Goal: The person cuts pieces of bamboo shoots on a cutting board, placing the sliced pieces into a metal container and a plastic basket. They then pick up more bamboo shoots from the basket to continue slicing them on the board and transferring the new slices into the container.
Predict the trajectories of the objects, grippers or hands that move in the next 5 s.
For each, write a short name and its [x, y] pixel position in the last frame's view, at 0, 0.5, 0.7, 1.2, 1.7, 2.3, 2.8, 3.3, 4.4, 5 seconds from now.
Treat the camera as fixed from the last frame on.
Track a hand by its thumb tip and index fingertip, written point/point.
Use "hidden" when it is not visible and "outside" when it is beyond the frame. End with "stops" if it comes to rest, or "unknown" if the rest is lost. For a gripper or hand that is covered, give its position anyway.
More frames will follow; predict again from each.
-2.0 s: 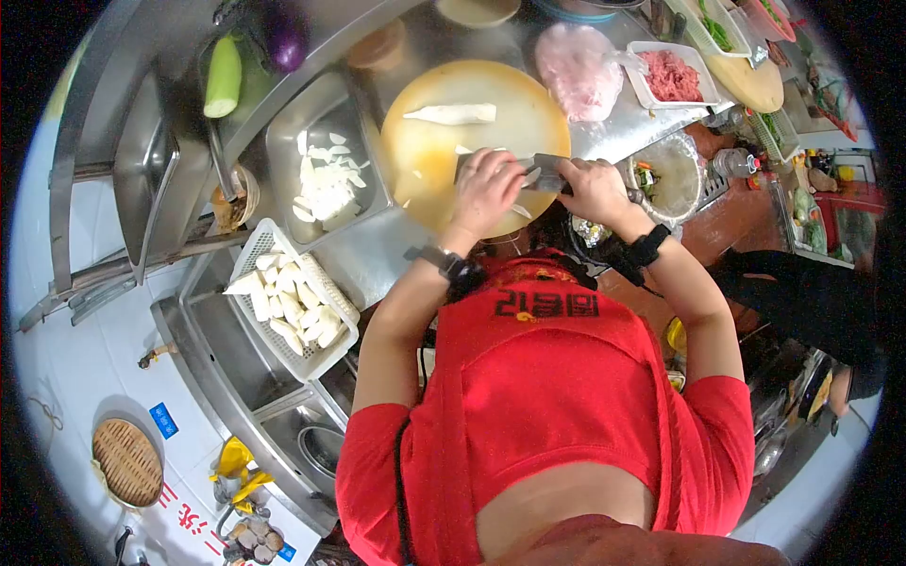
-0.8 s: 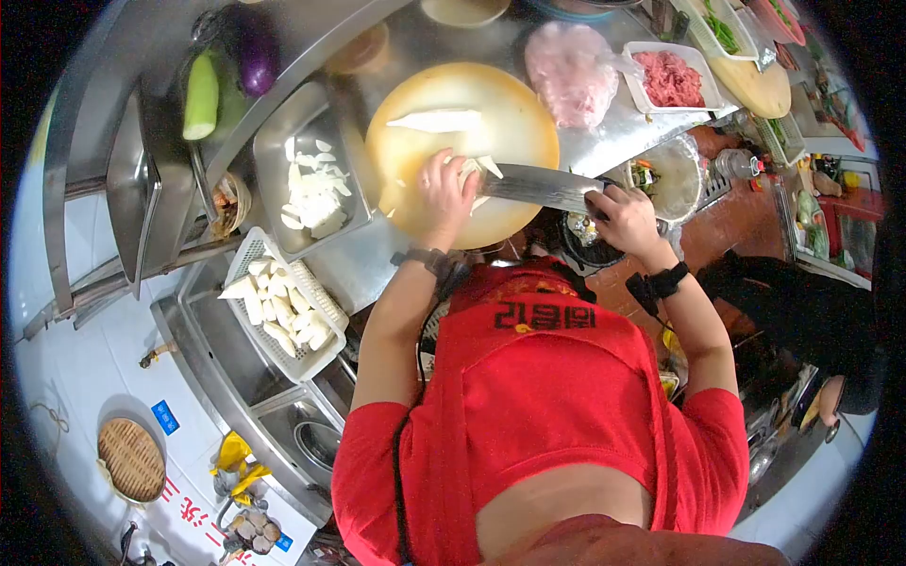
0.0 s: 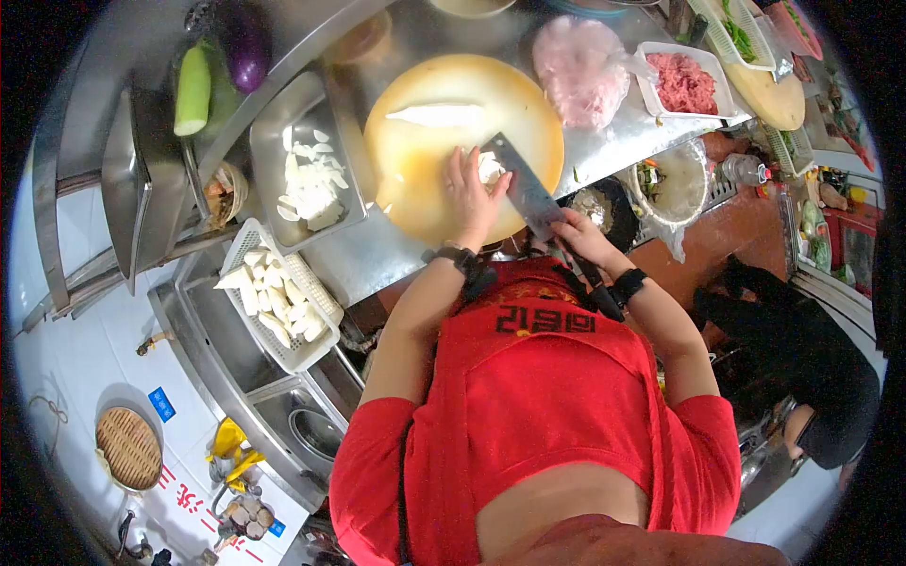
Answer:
steel cleaver: [527, 191] [435, 189] [387, 159] [544, 147] [543, 149] [546, 147] [545, 147] [540, 148] [548, 144] [512, 194]
small bunch of bamboo shoot slices: [490, 168] [376, 152] [300, 160] hidden hidden hidden hidden hidden hidden hidden
thin bamboo shoot slice: [472, 222] [472, 222] [472, 222] [450, 214] [291, 199] hidden hidden hidden hidden hidden
short bamboo shoot piece: hidden hidden hidden hidden hidden hidden [252, 274] [437, 142] [439, 133] [439, 133]
slender bamboo shoot piece: hidden hidden hidden hidden hidden hidden [248, 276] [463, 160] [487, 177] [474, 179]
left hand: [505, 176]/[475, 149] [390, 149]/[361, 134] [313, 159]/[296, 158] [456, 207]/[464, 195] [317, 179]/[305, 170] [273, 285]/[253, 273] [261, 272]/[238, 273] [444, 180]/[449, 145] [300, 292]/[288, 291] [284, 300]/[272, 296]
right hand: [554, 226]/[547, 225] [467, 219]/[470, 221] [441, 198]/[446, 199] [575, 197]/[580, 192] [572, 201]/[581, 192] [571, 198]/[582, 185] [571, 198]/[581, 188] [568, 200]/[579, 193] [575, 194]/[582, 184] [569, 214]/[567, 205]

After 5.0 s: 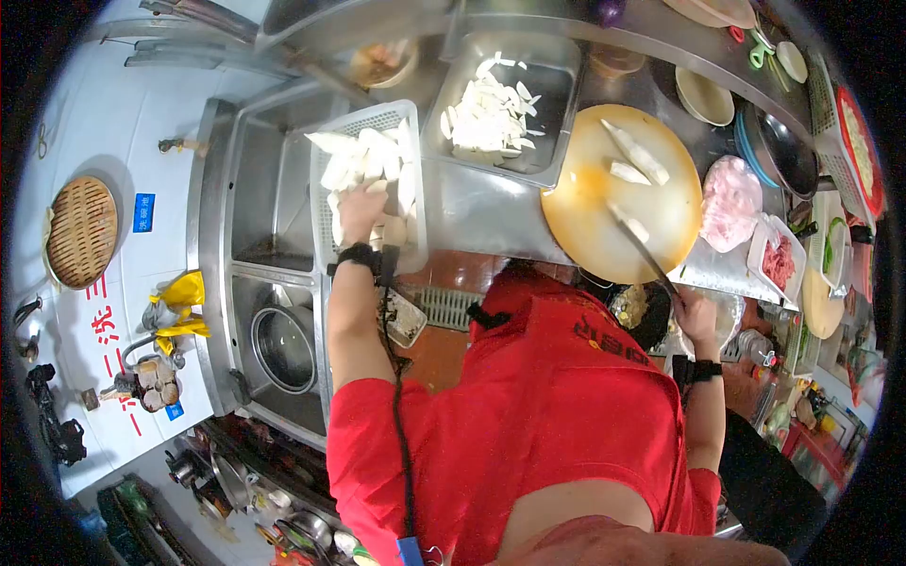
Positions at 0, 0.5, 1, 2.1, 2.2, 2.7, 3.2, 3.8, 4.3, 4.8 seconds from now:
steel cleaver: [646, 255] [658, 227] [662, 225] [661, 224] [660, 224] [651, 242] [646, 232] [646, 244] [639, 246] [619, 236]
slender bamboo shoot piece: [630, 224] [663, 198] stops
pointed bamboo shoot tip: [375, 187] [567, 189] [603, 166] stops
tapered bamboo shoot piece: hidden [569, 237] [611, 197] [609, 217] [609, 217] [609, 217] [635, 193] [643, 197] stops
thick bamboo shoot chunk: hidden hidden hidden [386, 244] [386, 244] [399, 223] [604, 234] [623, 228] stops
left hand: [383, 197]/[365, 185] [549, 250]/[565, 219] [605, 208]/[607, 189] [512, 227]/[512, 219] [448, 219]/[445, 213] [396, 232]/[388, 211] [588, 241]/[609, 218] [606, 239]/[617, 232] stops
right hand: [676, 296]/[678, 289] [674, 270]/[678, 265] [670, 275]/[675, 273] [668, 270]/[677, 266] [668, 269]/[677, 264] [671, 285]/[674, 278] [665, 276]/[671, 277] [662, 294]/[667, 291] [658, 299]/[667, 290] [638, 284]/[646, 281]

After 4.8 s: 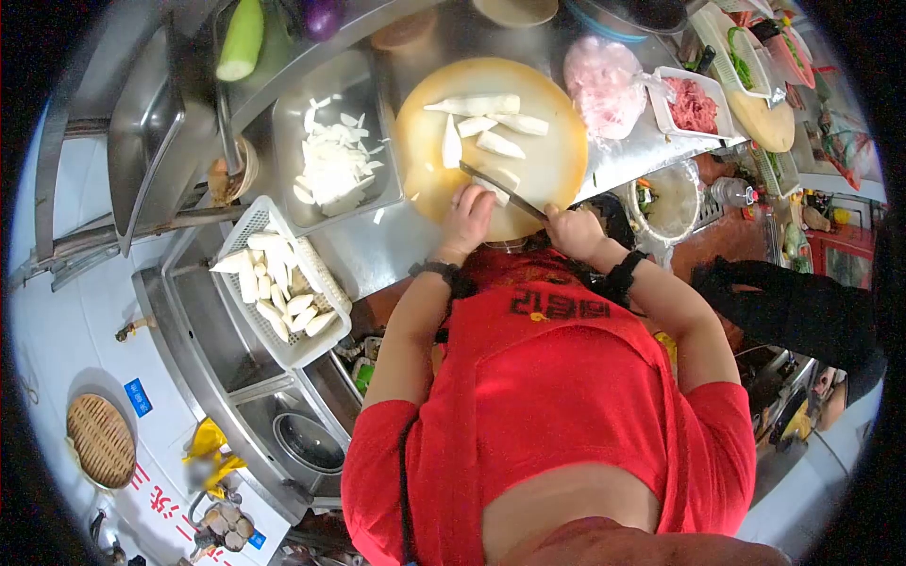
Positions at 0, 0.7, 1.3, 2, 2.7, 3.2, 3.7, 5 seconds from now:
steel cleaver: [504, 191] [529, 189] [519, 193] [512, 197] stops
thick bamboo shoot chunk: [494, 187] [501, 196] [496, 203] [496, 205] [496, 205] [495, 205] [496, 206] [486, 205]
left hand: [490, 205]/[493, 196] [496, 209]/[494, 194] [491, 213]/[489, 204] [488, 212]/[489, 203] [488, 211]/[486, 203] [488, 211]/[484, 203] [488, 211]/[484, 203] [480, 210]/[470, 196]
right hand: [549, 223]/[557, 215] [573, 225]/[578, 214] [564, 230]/[570, 219] [561, 230]/[566, 225] [559, 231]/[565, 223] [550, 229]/[560, 222] stops

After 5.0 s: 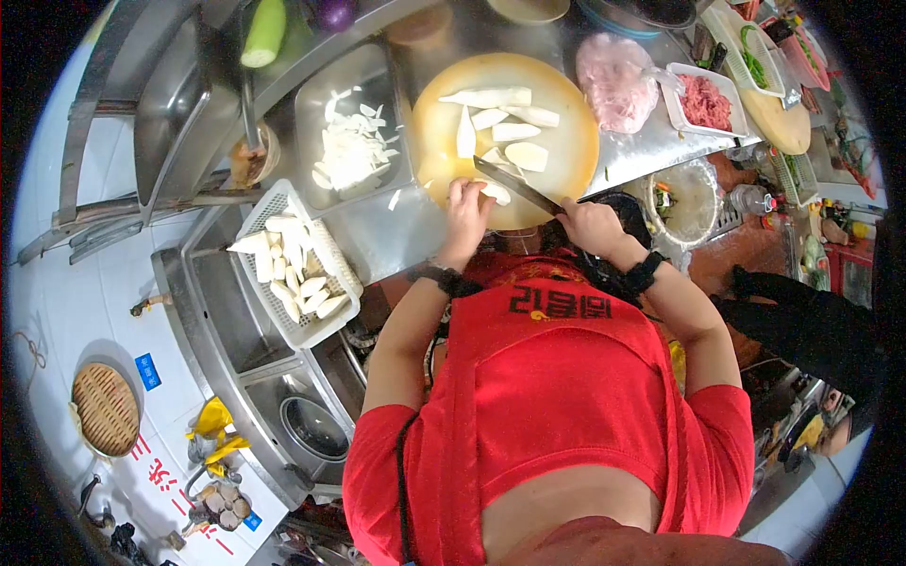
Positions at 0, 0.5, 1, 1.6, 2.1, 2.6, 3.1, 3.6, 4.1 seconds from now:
steel cleaver: [518, 185] [512, 185] [512, 185] [504, 186] [508, 186] [509, 186] [499, 185] [509, 186] [498, 186]
right hand: [561, 219]/[570, 212] [553, 214]/[564, 208] [560, 216]/[565, 210] [550, 213]/[559, 208] [556, 214]/[560, 206] [554, 215]/[564, 209] [548, 215]/[551, 206] [554, 215]/[563, 208] [549, 215]/[553, 206]

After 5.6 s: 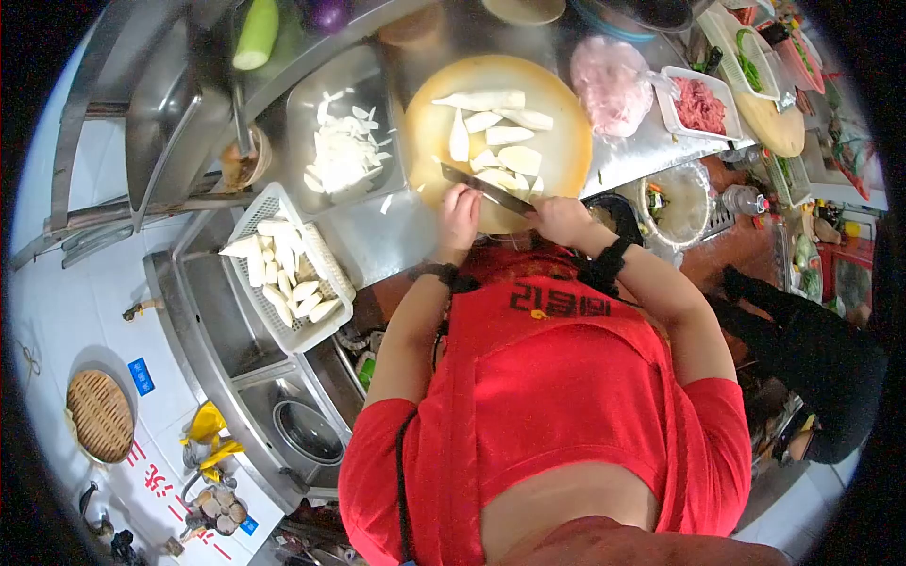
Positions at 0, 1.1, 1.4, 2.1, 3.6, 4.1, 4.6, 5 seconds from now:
steel cleaver: [488, 190] [546, 195] [533, 172] [400, 152] [585, 163] [577, 176] [566, 180] [536, 182]
halved bamboo shoot chunk: [520, 160] [520, 160] [520, 160] [520, 160] [520, 160] [520, 159] [503, 181] [500, 185]
bunch of broad bamboo shoot slices: [503, 177] [518, 188] [499, 172] [340, 160] stops
left hand: [479, 198]/[476, 195] [516, 187]/[493, 155] [489, 160]/[467, 137] [348, 145]/[324, 133] [488, 181]/[482, 175] [498, 177]/[506, 159] [498, 184]/[506, 170] [493, 190]/[494, 178]
right hand: [528, 215]/[538, 208] [583, 227]/[573, 206] [580, 206]/[568, 184] [464, 160]/[448, 149] [617, 215]/[618, 208] [612, 223]/[614, 218] [606, 225]/[610, 221] [578, 217]/[585, 213]

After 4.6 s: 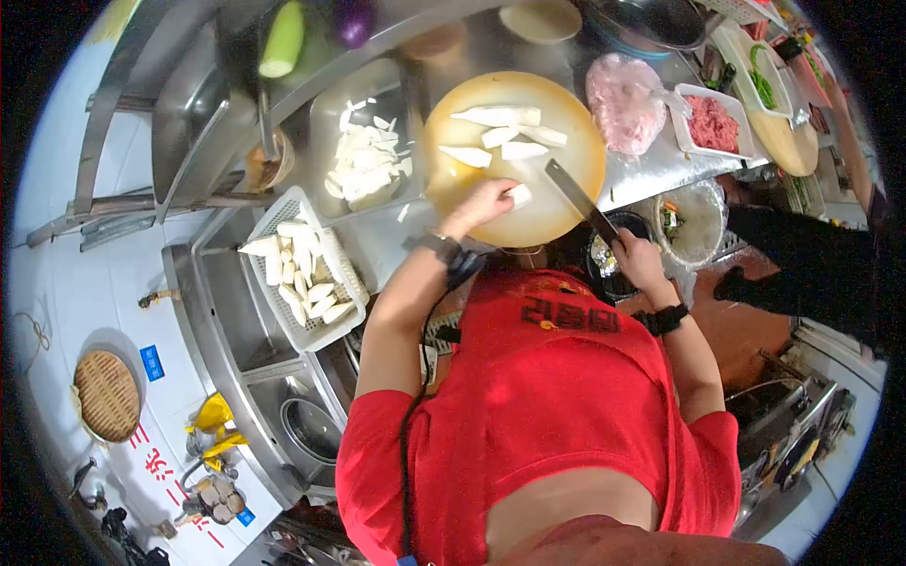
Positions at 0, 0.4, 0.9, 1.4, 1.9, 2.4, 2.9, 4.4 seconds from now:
steel cleaver: [578, 197] [548, 198] [539, 194] [537, 192] [535, 195] stops
left hand: [511, 199]/[520, 185] [506, 204]/[508, 192] [504, 211]/[507, 201] [503, 210]/[504, 198] [497, 209]/[497, 201] [501, 212]/[506, 203] stops
right hand: [615, 242]/[619, 238] [588, 234]/[595, 229] [579, 227]/[591, 223] [584, 235]/[585, 227] [580, 230]/[582, 223] [577, 230]/[583, 224] [568, 228]/[579, 223] [568, 230]/[579, 224]

